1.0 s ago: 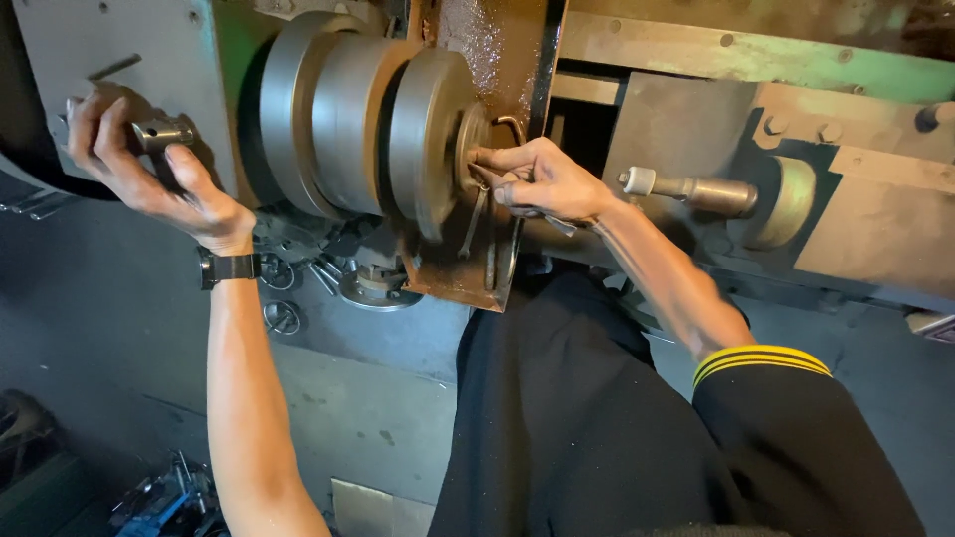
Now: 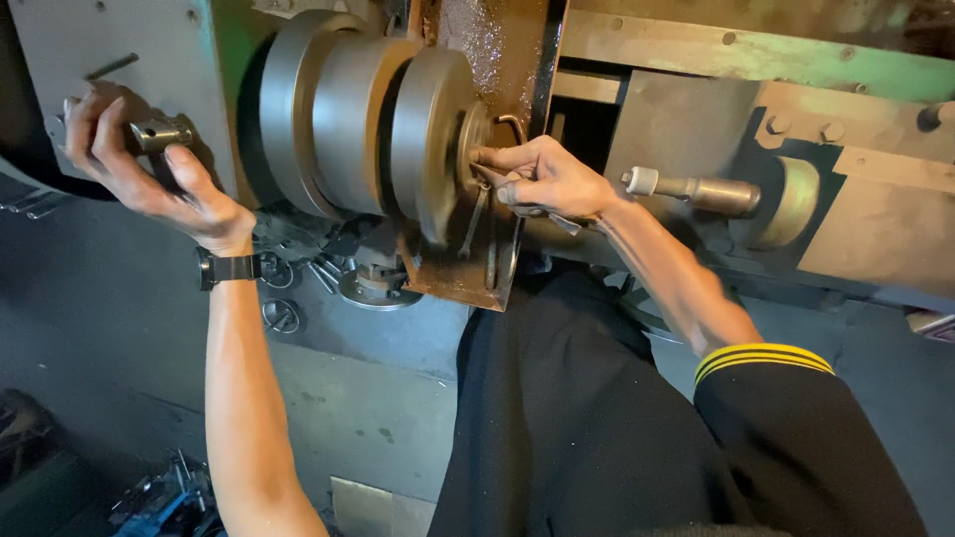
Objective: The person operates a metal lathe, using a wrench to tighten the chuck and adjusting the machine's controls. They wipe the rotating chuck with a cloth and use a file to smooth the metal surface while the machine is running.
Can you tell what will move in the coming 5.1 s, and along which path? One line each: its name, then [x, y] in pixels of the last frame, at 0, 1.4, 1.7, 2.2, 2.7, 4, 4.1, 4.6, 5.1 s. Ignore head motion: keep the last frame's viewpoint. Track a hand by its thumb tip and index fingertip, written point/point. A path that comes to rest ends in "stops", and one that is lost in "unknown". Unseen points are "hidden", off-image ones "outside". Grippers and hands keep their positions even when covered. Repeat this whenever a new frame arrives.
small metal file: [525, 200] [518, 206] [571, 236] [898, 392] [942, 395] hidden hidden hidden hidden
olive-brown cloth rag: hidden hidden hidden hidden hidden [229, 445] [265, 469] [452, 436] [574, 415]
left hand: [175, 155]/[132, 104] [169, 151]/[130, 103] [165, 162]/[68, 115] unknown
right hand: [496, 196]/[463, 162] [496, 203]/[471, 158] [564, 232]/[564, 177] [904, 404]/[917, 404] outside/[954, 395] [387, 418]/[380, 391] [366, 458]/[355, 409] [512, 439]/[505, 425] [579, 419]/[584, 402]

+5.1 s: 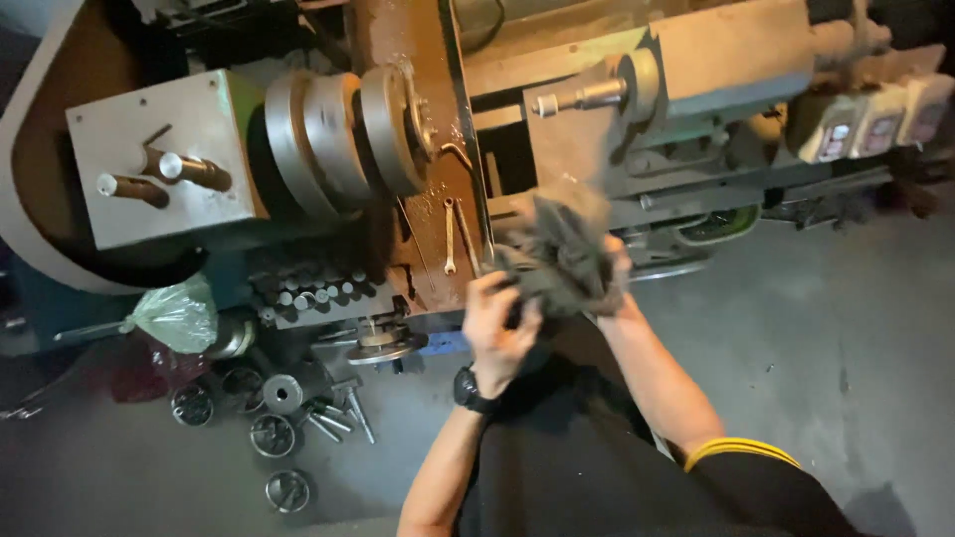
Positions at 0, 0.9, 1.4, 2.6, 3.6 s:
olive-brown cloth rag: [557, 261] [479, 174] [481, 188] [459, 134] [481, 189]
left hand: [533, 299]/[521, 295] [327, 61]/[302, 85] [375, 257]/[366, 244] [305, 50]/[296, 91] [442, 281]/[433, 269]
right hand: [558, 251]/[557, 240] [459, 138]/[434, 107] [453, 142]/[431, 117] [444, 145]/[441, 73] [451, 138]/[433, 116]

